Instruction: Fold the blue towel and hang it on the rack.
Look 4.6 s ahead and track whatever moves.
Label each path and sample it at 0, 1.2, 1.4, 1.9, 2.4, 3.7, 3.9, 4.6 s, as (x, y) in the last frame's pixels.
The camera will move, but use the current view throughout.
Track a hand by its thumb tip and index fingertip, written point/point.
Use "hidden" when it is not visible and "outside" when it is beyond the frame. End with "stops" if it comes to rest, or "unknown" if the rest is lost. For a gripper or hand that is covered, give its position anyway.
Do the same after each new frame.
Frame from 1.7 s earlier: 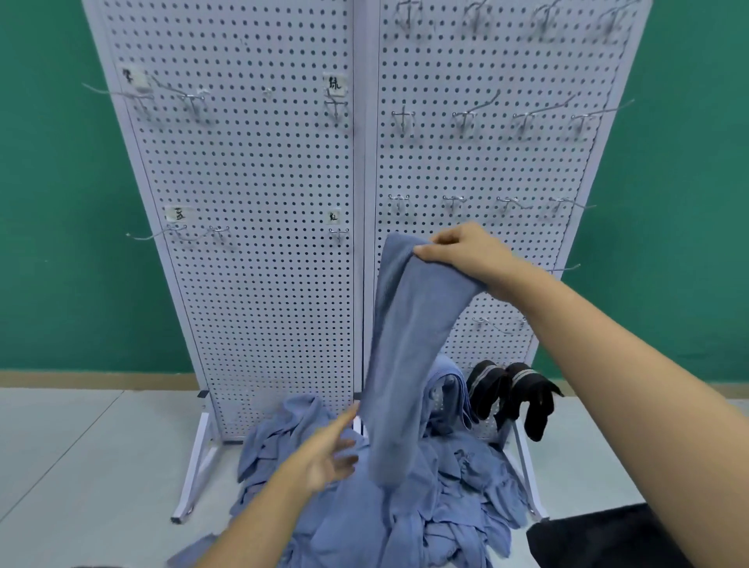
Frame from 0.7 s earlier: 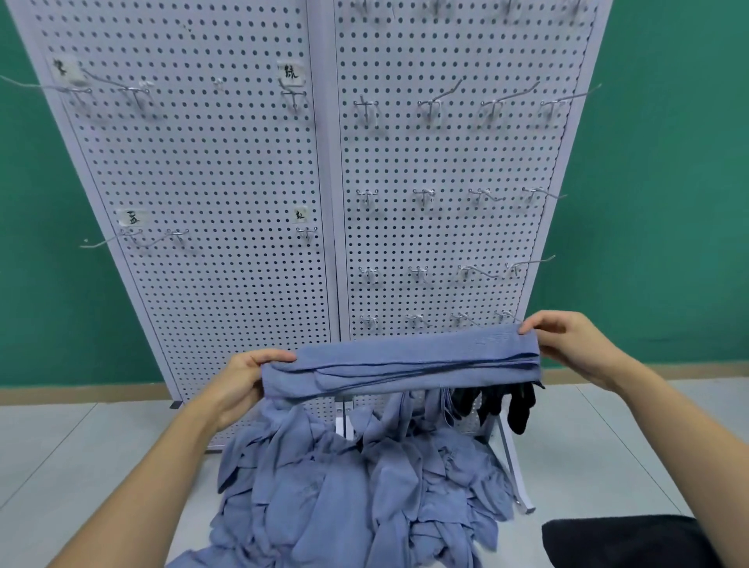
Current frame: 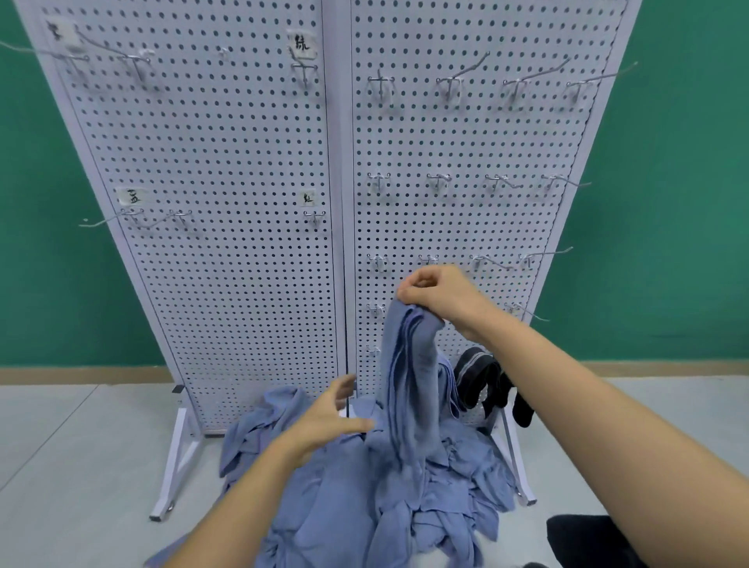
blue towel: (412, 375) (377, 385) (375, 370) (378, 362) (374, 374) (377, 371) hidden hidden
blue towel: (398, 498) (398, 498) (398, 498) (398, 498) (398, 498) (390, 452) (381, 426) (398, 371)
left hand: (373, 424)/(359, 380) (366, 389)/(371, 377) (360, 379)/(365, 362) (361, 373)/(365, 350) (355, 400)/(344, 375) (373, 394)/(377, 402) (377, 347)/(384, 351) (375, 330)/(379, 338)
right hand: (399, 294)/(398, 294) (389, 397)/(386, 365) (401, 375)/(392, 355) (402, 370)/(395, 349) (394, 412)/(399, 387) (383, 412)/(387, 401) (377, 381)/(377, 355) (393, 303)/(395, 312)

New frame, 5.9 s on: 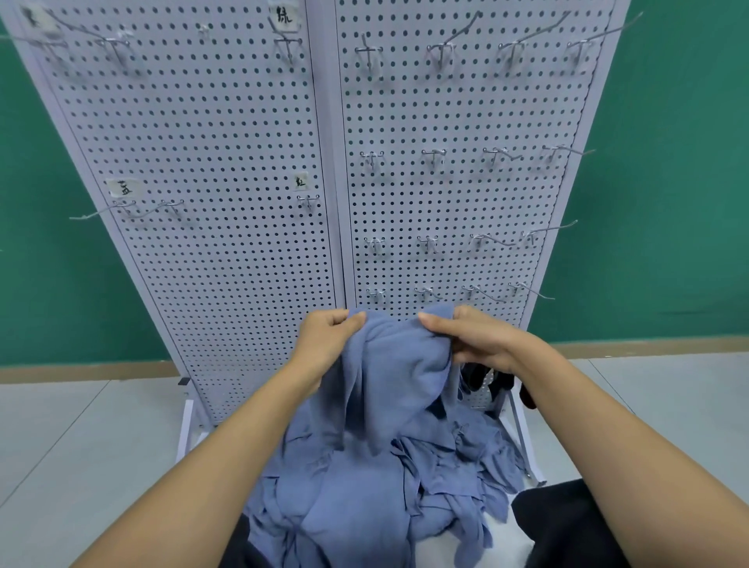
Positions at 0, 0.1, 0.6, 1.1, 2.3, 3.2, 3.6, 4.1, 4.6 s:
blue towel: (392, 375) (386, 377) (392, 376) (381, 375) (379, 379) (373, 383) (389, 375) (390, 399) (391, 380)
left hand: (370, 309)/(349, 342) (346, 306)/(323, 331) (301, 304)/(315, 313) (290, 302)/(298, 299) (280, 337)/(286, 316) (283, 304)/(283, 308) (366, 309)/(367, 307) (387, 309)/(383, 306) (380, 310)/(392, 309)
right hand: (412, 317)/(420, 337) (422, 313)/(421, 327) (472, 311)/(469, 314) (470, 304)/(467, 315) (475, 328)/(468, 311) (463, 296)/(470, 306) (403, 311)/(407, 310) (408, 329)/(383, 316) (401, 341)/(399, 304)

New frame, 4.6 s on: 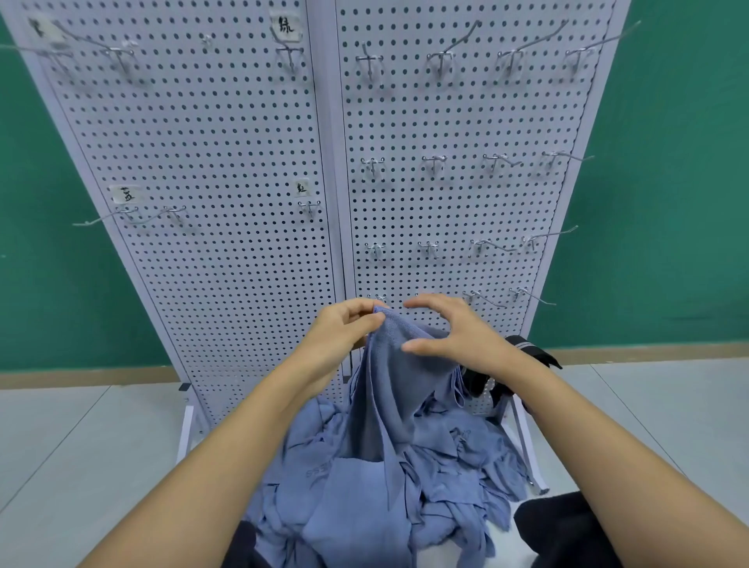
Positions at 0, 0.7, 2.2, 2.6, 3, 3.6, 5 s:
blue towel: (392, 386) (437, 364) (451, 336) (494, 332) (502, 303) (541, 341) (545, 307)
left hand: (381, 315)/(393, 315) (375, 352)/(368, 355) (341, 310)/(350, 331) (387, 373)/(392, 355) (541, 356)/(481, 299) (527, 325)/(522, 310) (541, 335)/(522, 292)
right hand: (402, 347)/(399, 310) (424, 282)/(440, 295) (561, 298)/(560, 310) (522, 267)/(521, 257) (509, 243)/(510, 241) (561, 344)/(553, 320) (565, 328)/(564, 305)

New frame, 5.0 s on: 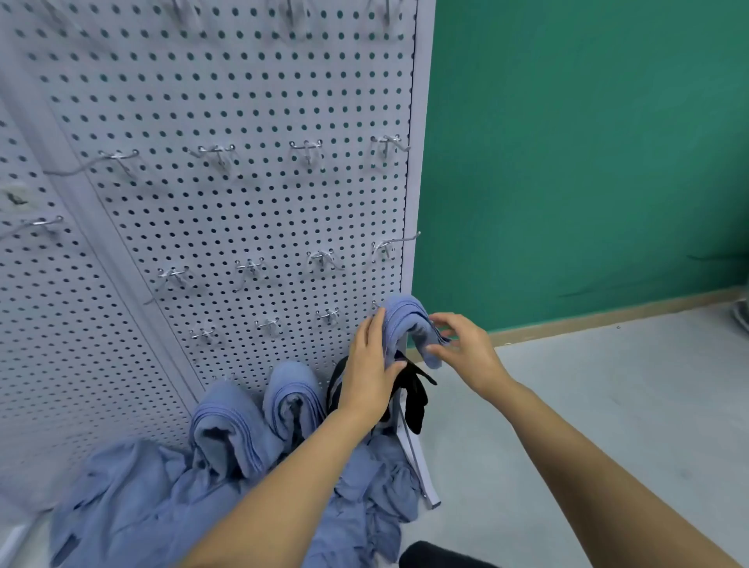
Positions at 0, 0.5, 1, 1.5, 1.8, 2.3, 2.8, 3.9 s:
left hand: (402, 359)/(380, 309) (227, 434)/(237, 445) outside outside (168, 561)/(156, 567) (113, 438)/(103, 457) (101, 413)/(110, 429) outside
right hand: (427, 348)/(428, 319) (309, 462)/(311, 446) outside (192, 546)/(169, 534) (198, 552)/(197, 540) (91, 540)/(113, 514) (141, 350)/(140, 354) (272, 353)/(281, 374)

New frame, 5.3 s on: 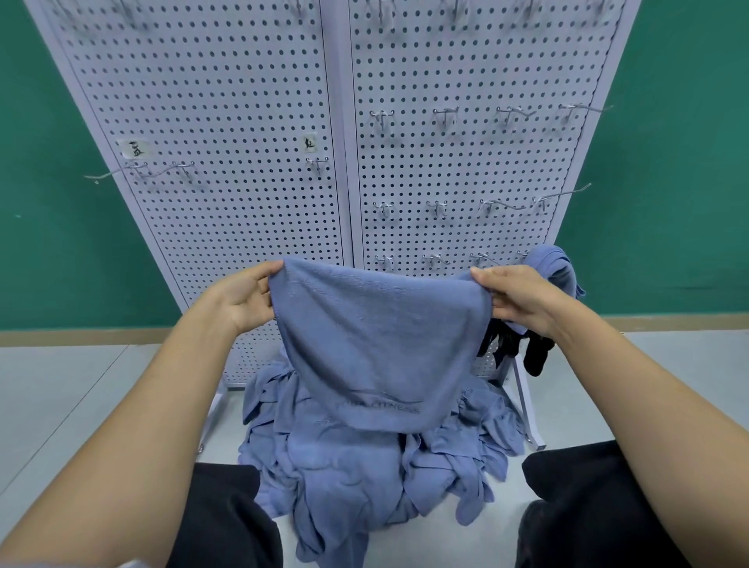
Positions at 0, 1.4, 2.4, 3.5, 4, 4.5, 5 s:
blue towel with printed logo: (380, 345) (381, 334) (393, 336) (434, 352) (439, 287) (473, 316) (460, 296)
left hand: (286, 264)/(292, 267) (286, 283)/(280, 300) (380, 265)/(385, 269) (387, 272)/(394, 273) (393, 339)/(388, 343) (387, 312)/(393, 322) (347, 293)/(369, 279)
right hand: (467, 273)/(463, 283) (476, 283)/(488, 291) (402, 271)/(410, 275) (424, 282)/(447, 289) (443, 202)/(464, 224) (559, 252)/(566, 275) (575, 286)/(553, 282)

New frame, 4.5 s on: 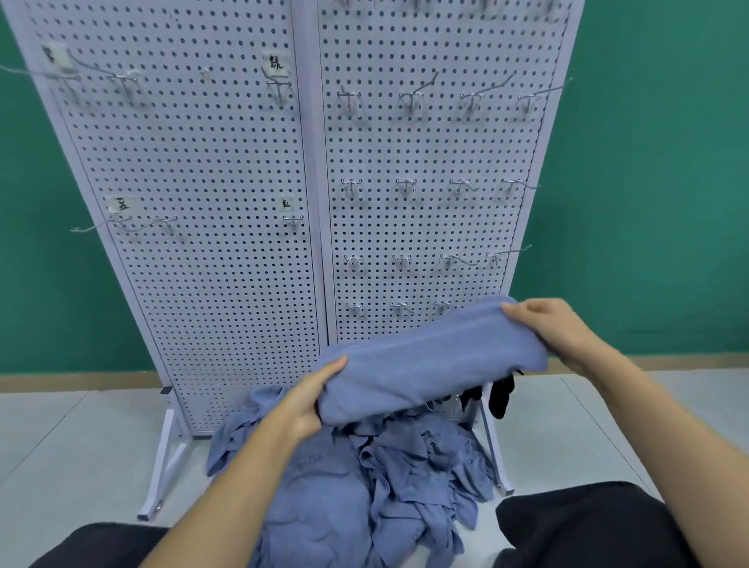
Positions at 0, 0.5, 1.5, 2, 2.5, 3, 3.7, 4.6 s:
blue towel with printed logo: (431, 363) (418, 345) (442, 351) (440, 335) (464, 320) (461, 301) (466, 315) (459, 316)
left hand: (352, 359)/(359, 369) (316, 342)/(335, 329) (376, 384)/(377, 372) (380, 345)/(379, 335) (444, 347)/(435, 305) (442, 304)/(438, 283) (458, 320)/(454, 292) (444, 343)/(432, 316)
right hand: (502, 307)/(509, 327) (514, 338)/(500, 332) (492, 298)/(493, 293) (494, 289)/(495, 284) (497, 289)/(498, 287) (464, 306)/(476, 286) (476, 331)/(477, 325) (472, 349)/(483, 338)

